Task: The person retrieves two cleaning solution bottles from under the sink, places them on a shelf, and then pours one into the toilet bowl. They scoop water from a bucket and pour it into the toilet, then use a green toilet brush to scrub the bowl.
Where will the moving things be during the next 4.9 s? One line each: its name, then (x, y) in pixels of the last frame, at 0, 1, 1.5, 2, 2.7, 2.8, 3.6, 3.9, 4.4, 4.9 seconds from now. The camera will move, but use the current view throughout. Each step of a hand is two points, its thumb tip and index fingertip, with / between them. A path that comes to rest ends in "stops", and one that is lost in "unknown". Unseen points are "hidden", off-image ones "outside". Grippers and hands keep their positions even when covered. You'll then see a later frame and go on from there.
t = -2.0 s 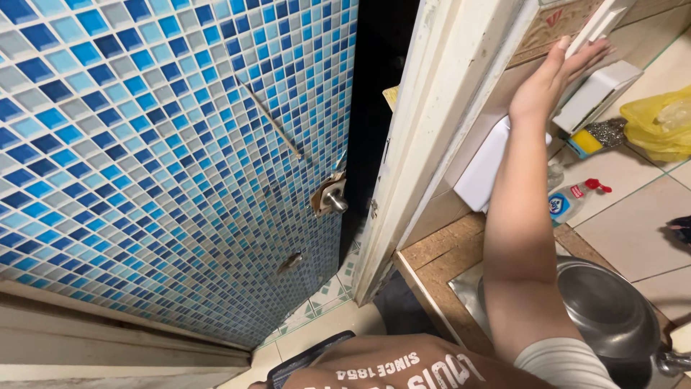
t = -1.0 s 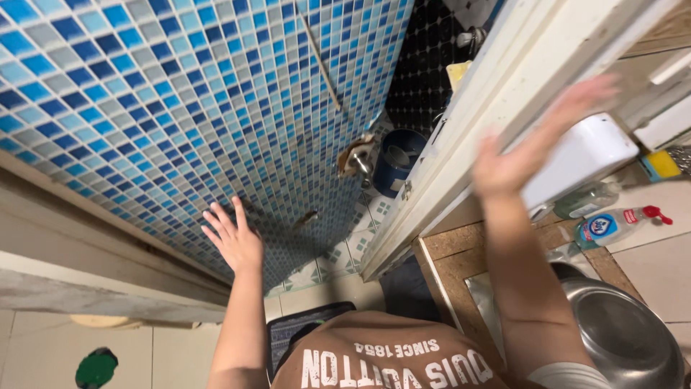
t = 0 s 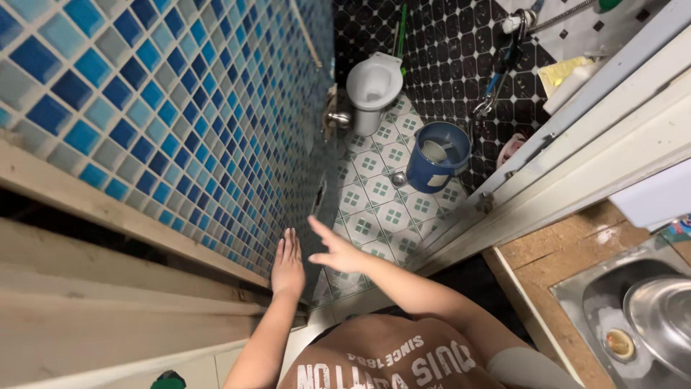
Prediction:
blue mosaic-pattern door: (205, 146) (206, 136) (198, 118) (208, 127) (199, 68) (197, 58) hidden hidden hidden hidden
left hand: (296, 261)/(294, 235) (304, 245)/(292, 229) (297, 217)/(287, 202) (286, 191)/(276, 180) (287, 135)/(282, 136) (291, 122)/(287, 125) (344, 47)/(340, 53) (363, 29)/(359, 34) (376, 32)/(376, 35) (377, 33)/(378, 36)
right hand: (314, 261)/(313, 219) (361, 280)/(357, 252) (391, 243)/(401, 229) (389, 184)/(394, 182) (369, 125)/(372, 130) (363, 118)/(367, 122) (391, 80)/(392, 87) (401, 80)/(400, 88) (395, 77)/(393, 85) (397, 77)/(398, 86)

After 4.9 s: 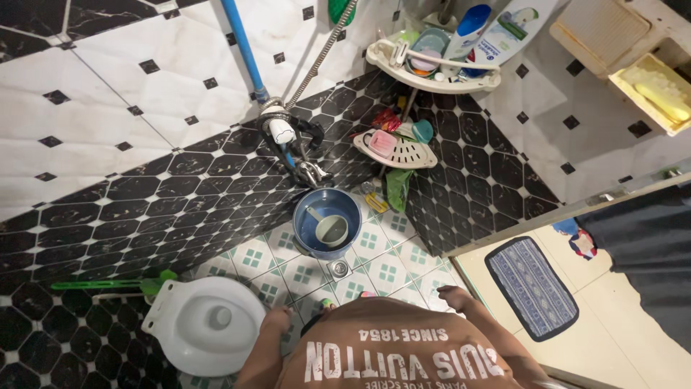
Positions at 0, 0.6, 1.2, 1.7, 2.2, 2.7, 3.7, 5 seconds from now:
dark gray curtain: (668, 214) (668, 214) (668, 214) (668, 214) (668, 214) (668, 214) (668, 214) outside
left hand: (298, 317)/(295, 312) (304, 324)/(303, 331) (283, 313)/(264, 308) (321, 282)/(307, 271) (427, 274)/(413, 253) (552, 268)/(537, 245) (669, 186)/(615, 180) outside
right hand: (428, 291)/(427, 284) (424, 292)/(425, 286) (400, 267)/(402, 254) (439, 287)/(444, 279) (564, 334)/(564, 330) (633, 317)/(631, 311) outside (642, 184)/(630, 178)

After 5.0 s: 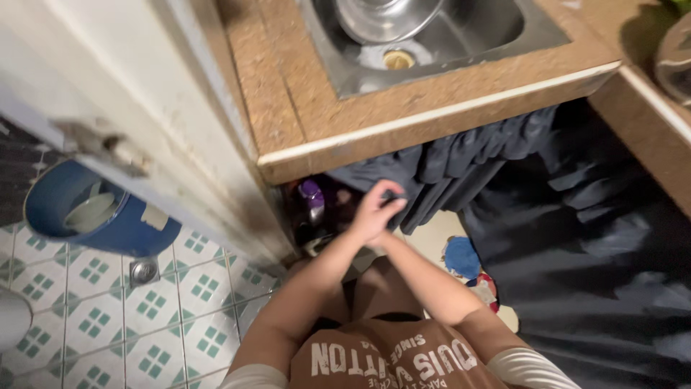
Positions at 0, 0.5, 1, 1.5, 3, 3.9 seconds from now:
dark gray curtain: (443, 173) (464, 160) (462, 162) (461, 183) (446, 169) (446, 169)
purple bottle with red cap: hidden (336, 188) (336, 188) (342, 201) (344, 221) (195, 327)
blue Domex bottle: hidden (351, 206) (351, 206) (351, 206) (370, 223) (234, 311)
left hand: (402, 201)/(399, 192) (332, 208)/(336, 201) (354, 205)/(353, 194) (354, 201)/(349, 186) (351, 216)/(339, 206) (217, 285)/(204, 263)
right hand: (352, 221)/(347, 213) (457, 153)/(442, 150) (464, 149)/(451, 141) (395, 205)/(397, 196) (384, 224)/(390, 205) (263, 276)/(251, 229)

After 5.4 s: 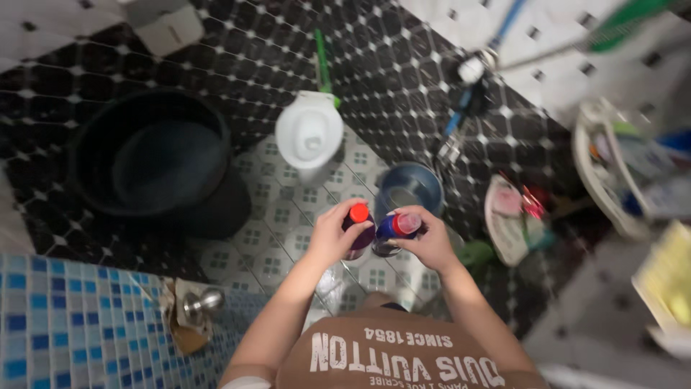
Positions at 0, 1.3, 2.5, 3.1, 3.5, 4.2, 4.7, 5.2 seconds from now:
purple bottle with red cap: (358, 232) outside outside (100, 8) stops
blue Domex bottle: (393, 231) outside outside outside stops
left hand: (369, 223)/(364, 201) outside outside (300, 150)/(299, 149) (337, 168)/(337, 166) (335, 182)/(332, 184) (329, 187)/(328, 189) (333, 190)/(332, 192)
right hand: (392, 243)/(398, 213) outside outside (358, 127)/(365, 119) (437, 171)/(439, 172) (451, 162)/(457, 158) (457, 166)/(462, 154) (456, 166)/(465, 155)

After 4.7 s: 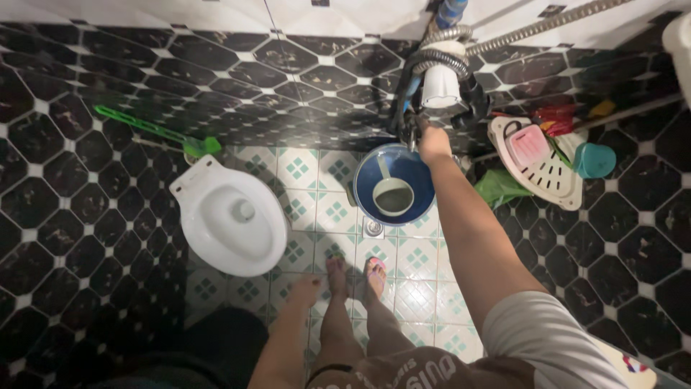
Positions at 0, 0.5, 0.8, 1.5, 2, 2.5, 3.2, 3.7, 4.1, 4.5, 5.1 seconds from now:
pale plastic water dipper: (393, 196) (393, 196) (393, 196) (382, 224) (386, 193) (373, 203) (388, 197) (289, 196) (232, 171) (206, 187) (253, 233)
chrome faucet handle: (419, 130) (422, 133) (427, 150) stops
left hand: (324, 278)/(322, 275) (328, 273)/(327, 272) (329, 269)/(328, 267) (335, 243)/(335, 236) (348, 234)/(345, 227) (337, 241)/(336, 235) (296, 303)/(293, 296) (287, 360)/(285, 350) outside outside outside
right hand: (425, 139)/(418, 118) (427, 143)/(426, 123) (401, 204)/(397, 192) (380, 202)/(380, 197) (394, 198)/(397, 194) (381, 215)/(384, 219) (404, 217)/(403, 224) (312, 214)/(312, 217) (257, 190)/(258, 191) (241, 202)/(246, 205) (282, 242)/(280, 230)

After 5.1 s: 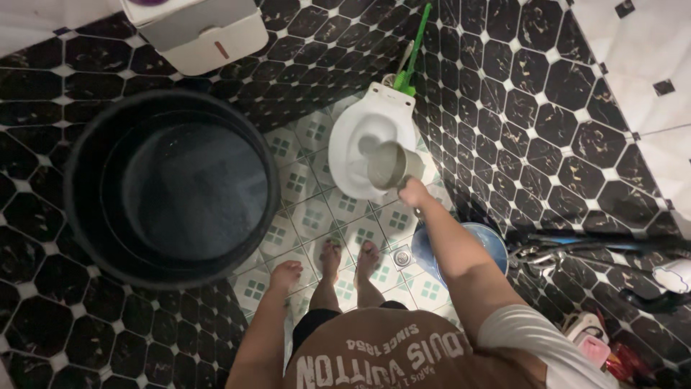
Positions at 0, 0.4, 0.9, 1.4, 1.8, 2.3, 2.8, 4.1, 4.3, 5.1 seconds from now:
purple bottle with red cap: (149, 2) (149, 2) (149, 2) (149, 2) (149, 2) (149, 2) (149, 2) (149, 2) (149, 2) outside
pale plastic water dipper: (393, 165) (424, 166) (459, 100) (416, 85) (397, 140) (435, 118) (470, 247) (475, 273) (475, 273) hidden
left hand: (314, 255)/(314, 249) (308, 261)/(308, 261) (299, 259)/(302, 251) (302, 256)/(304, 250) (304, 252)/(306, 249) (312, 255)/(313, 248) (324, 245)/(328, 241) (341, 200)/(336, 197) (293, 162)/(289, 163) outside
right hand: (400, 191)/(403, 184) (423, 188)/(425, 186) (444, 129)/(455, 122) (415, 125)/(425, 109) (403, 174)/(408, 159) (437, 167)/(439, 150) (459, 250)/(453, 258) (480, 223)/(474, 220) (444, 145)/(440, 141) outside

